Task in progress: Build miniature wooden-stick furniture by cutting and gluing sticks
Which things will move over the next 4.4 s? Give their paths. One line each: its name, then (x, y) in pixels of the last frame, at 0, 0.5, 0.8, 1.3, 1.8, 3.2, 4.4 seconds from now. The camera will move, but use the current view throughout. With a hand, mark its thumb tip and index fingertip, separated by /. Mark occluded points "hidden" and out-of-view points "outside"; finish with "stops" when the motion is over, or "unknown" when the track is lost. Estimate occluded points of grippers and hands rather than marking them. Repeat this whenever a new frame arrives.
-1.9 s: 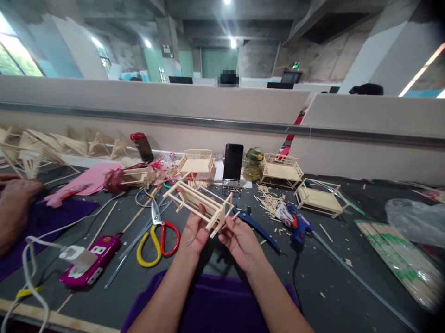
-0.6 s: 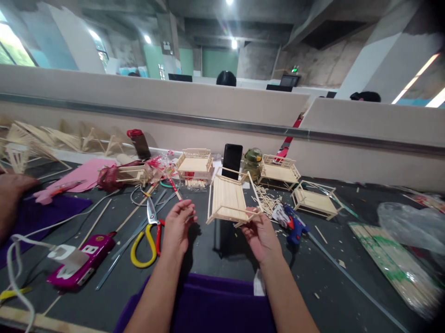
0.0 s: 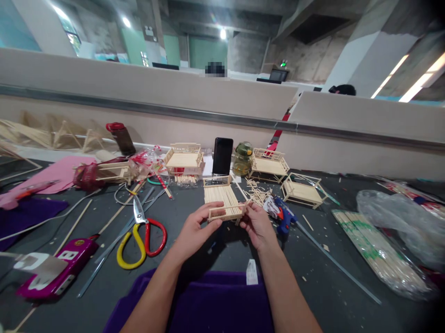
miniature wooden-stick bed frame: (222, 199) (208, 192) (207, 192) (212, 193) stops
short wooden stick: (247, 203) (244, 202) (225, 207) (223, 210) stops
left hand: (223, 222)/(226, 214) (206, 203)/(206, 195) (207, 205)/(206, 194) (211, 207)/(210, 196) stops
right hand: (239, 203)/(245, 207) (244, 199)/(242, 197) (224, 206)/(223, 207) (223, 206)/(221, 208) (222, 206)/(220, 209) stops

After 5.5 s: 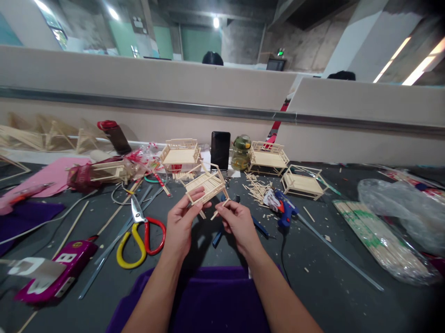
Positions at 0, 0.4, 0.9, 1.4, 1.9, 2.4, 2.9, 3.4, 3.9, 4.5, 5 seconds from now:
miniature wooden-stick bed frame: (204, 187) (200, 189) (203, 193) (189, 193) stops
short wooden stick: (220, 209) (227, 208) (230, 206) (222, 209) hidden hidden hidden hidden (212, 202) (210, 201) (208, 200)
dark blue cutting pliers: (220, 229) (220, 229) (220, 229) (220, 229) (233, 208) (238, 207) (244, 186) (245, 182) (238, 197) (219, 209) (239, 193)
left hand: (204, 202)/(204, 194) (206, 204)/(208, 198) (201, 211)/(203, 201) (213, 211)/(216, 207) (220, 221)/(223, 225) (227, 231)/(225, 232) (238, 223)/(240, 214) (236, 221)/(237, 212) (212, 213)/(222, 205) (204, 212)/(215, 211) (202, 209)/(210, 200)
right hand: (217, 206)/(217, 209) (223, 208)/(223, 212) (226, 206)/(225, 210) (220, 213)/(223, 216) (253, 217)/(253, 216) (260, 216)/(257, 214) (261, 197)/(255, 190) (232, 211)/(244, 183) (246, 218)/(240, 193) (240, 225)/(228, 198) (240, 216)/(237, 194)

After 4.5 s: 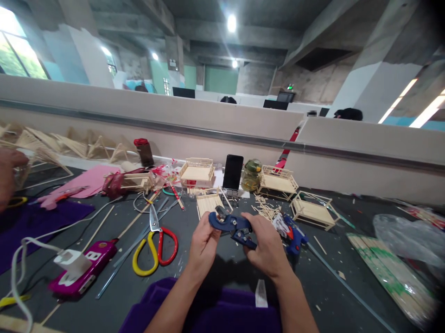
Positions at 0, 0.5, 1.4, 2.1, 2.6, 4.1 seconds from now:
short wooden stick: (226, 217) (225, 216) (238, 227) hidden hidden (223, 217)
dark blue cutting pliers: (233, 226) (252, 212) (261, 213) (233, 225) (233, 224) (259, 210)
left hand: (221, 226)/(230, 226) (220, 223)/(227, 215) (236, 234)/(239, 233) (220, 224)/(227, 218) (218, 224)/(227, 220) (218, 221)/(224, 214)
right hand: (251, 245)/(241, 216) (251, 235)/(249, 214) (240, 228)/(243, 221) (250, 242)/(241, 221) (250, 242)/(241, 221) (254, 222)/(259, 214)

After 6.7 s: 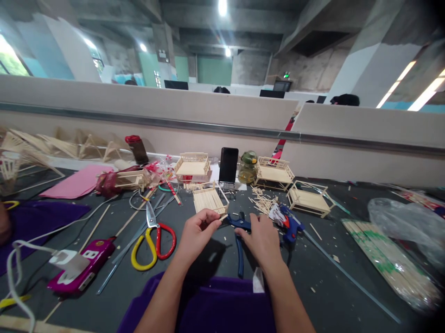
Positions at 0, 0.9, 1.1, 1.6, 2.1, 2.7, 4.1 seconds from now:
miniature wooden-stick bed frame: (209, 200) (209, 200) (209, 200) (204, 201) (215, 203) (219, 199) (227, 199)
short wooden stick: (222, 218) (223, 224) (230, 220) (226, 223) (229, 224) (236, 216) (229, 217)
dark blue cutting pliers: (241, 227) (261, 217) stops
left hand: (221, 221)/(219, 220) (220, 221)/(218, 226) (199, 213)/(197, 209) (201, 216)/(197, 201) (205, 210)/(208, 208) (214, 217)/(209, 201) (223, 223)/(217, 206)
right hand: (239, 230)/(249, 222) (226, 221)/(227, 220) (235, 214)/(238, 218) (231, 216)/(234, 220) (233, 215)/(234, 218) (238, 212)/(239, 212) (231, 214)/(228, 218)

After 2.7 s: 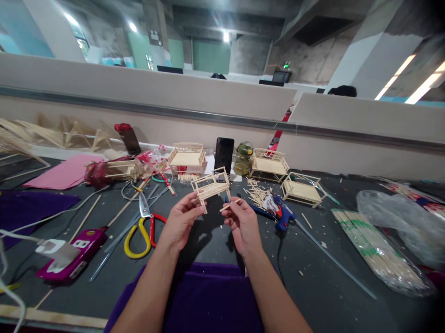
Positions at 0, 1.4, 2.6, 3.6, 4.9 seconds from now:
blue hot glue gun: (283, 214) (283, 214) (283, 214) (283, 214) (300, 199)
left hand: (207, 207)/(203, 191) (216, 212)/(210, 196) (211, 214)/(210, 195) (203, 216)/(202, 207) (222, 213)/(223, 215)
right hand: (231, 201)/(233, 202) (224, 203)/(221, 208) (225, 203)/(222, 206) (231, 206)/(230, 215) (287, 200)/(290, 203)

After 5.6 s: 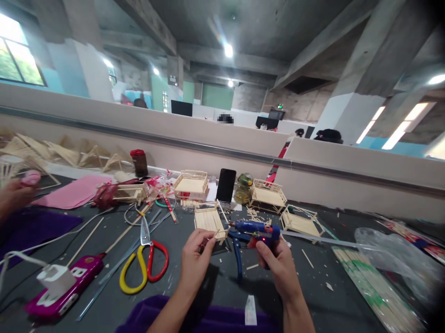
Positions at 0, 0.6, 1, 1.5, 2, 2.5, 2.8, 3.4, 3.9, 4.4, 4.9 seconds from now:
short wooden stick: (218, 233) (217, 234) (217, 234) (217, 234) (205, 228) (198, 227) (199, 227) (199, 227) (199, 228) (197, 226) (211, 234)
blue hot glue gun: (259, 231) (256, 233) (256, 233) (256, 233) (252, 232) (246, 235) (244, 236) (245, 235) (245, 235) (283, 226) (289, 244)
left hand: (215, 237)/(218, 237) (215, 238)/(218, 238) (215, 238)/(218, 239) (216, 239)/(219, 239) (209, 233)/(207, 230) (204, 228)/(202, 230) (204, 230)/(202, 230) (204, 230)/(202, 231) (205, 230)/(203, 231) (204, 229)/(202, 232) (214, 236)/(213, 231)
right hand: (257, 242)/(255, 240) (253, 242)/(254, 242) (254, 243)/(254, 244) (255, 243)/(255, 246) (250, 240)/(248, 239) (245, 244)/(244, 247) (244, 244)/(243, 246) (244, 245)/(244, 245) (244, 244)/(244, 244) (278, 229)/(276, 234) (287, 245)/(289, 254)

